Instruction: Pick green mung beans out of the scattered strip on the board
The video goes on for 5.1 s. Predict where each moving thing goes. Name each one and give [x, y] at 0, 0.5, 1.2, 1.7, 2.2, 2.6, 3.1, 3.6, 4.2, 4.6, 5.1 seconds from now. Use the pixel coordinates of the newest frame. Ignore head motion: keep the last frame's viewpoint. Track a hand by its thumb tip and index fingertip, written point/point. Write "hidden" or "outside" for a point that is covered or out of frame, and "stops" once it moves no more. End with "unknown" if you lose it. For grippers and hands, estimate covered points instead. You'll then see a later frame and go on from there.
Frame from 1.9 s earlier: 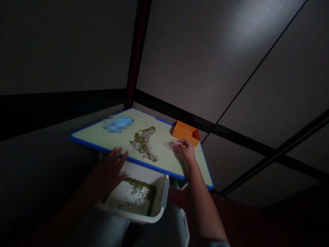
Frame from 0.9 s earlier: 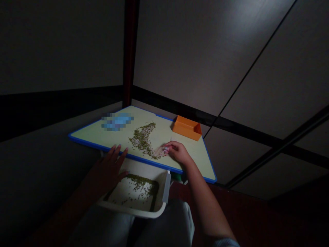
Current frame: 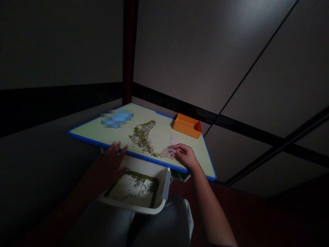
clear pinkish plastic protractor: [169, 152] [167, 156] [165, 155] [169, 151] [169, 152] [167, 156] [169, 155] [171, 154] [173, 149] [170, 150] [173, 146]
right hand: [173, 152]/[171, 149] [171, 156]/[169, 151] [169, 156]/[167, 151] [173, 152]/[171, 148] [173, 153]/[170, 149] [171, 156]/[168, 152] [174, 155]/[171, 151] [175, 153]/[173, 150] [177, 150]/[175, 146] [176, 150]/[173, 146] [177, 146]/[175, 143]

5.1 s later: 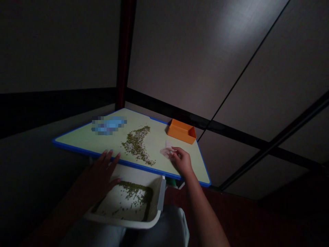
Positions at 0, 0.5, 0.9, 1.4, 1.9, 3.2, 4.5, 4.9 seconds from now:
clear pinkish plastic protractor: [168, 152] [162, 158] [163, 159] [163, 160] [162, 160] [160, 163] [164, 157] [163, 160]
right hand: [172, 153]/[170, 149] [167, 158]/[163, 154] [168, 158]/[164, 155] [167, 160]/[164, 156] [167, 161]/[162, 156] [164, 163]/[161, 157] [170, 158]/[167, 153] [167, 160]/[164, 155]

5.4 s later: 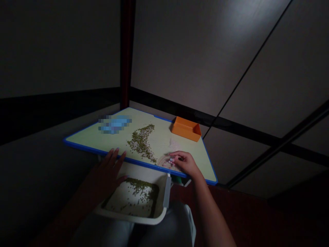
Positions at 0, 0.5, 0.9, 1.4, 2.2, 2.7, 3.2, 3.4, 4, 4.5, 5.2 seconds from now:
clear pinkish plastic protractor: [167, 161] [170, 155] [171, 152] [165, 159] [164, 160] [161, 158] stops
right hand: [171, 160]/[168, 156] [175, 155]/[172, 152] [177, 153]/[174, 149] [170, 159]/[166, 155] [168, 160]/[164, 155] [166, 158]/[162, 154] [166, 158]/[163, 154] [165, 158]/[162, 154] stops

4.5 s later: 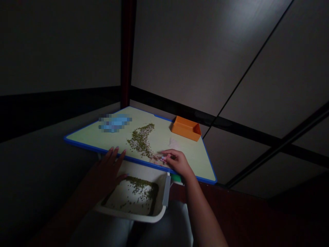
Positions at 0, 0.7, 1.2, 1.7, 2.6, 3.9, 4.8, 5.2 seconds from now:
clear pinkish plastic protractor: [160, 158] [161, 157] [162, 157] [167, 153] [167, 154] [169, 156] [168, 158] [165, 158]
right hand: [163, 158]/[160, 154] [164, 157]/[160, 153] [168, 156]/[163, 152] [174, 152]/[171, 148] [174, 153]/[170, 150] [175, 156]/[171, 153] [172, 157]/[168, 155] [172, 157]/[168, 153]

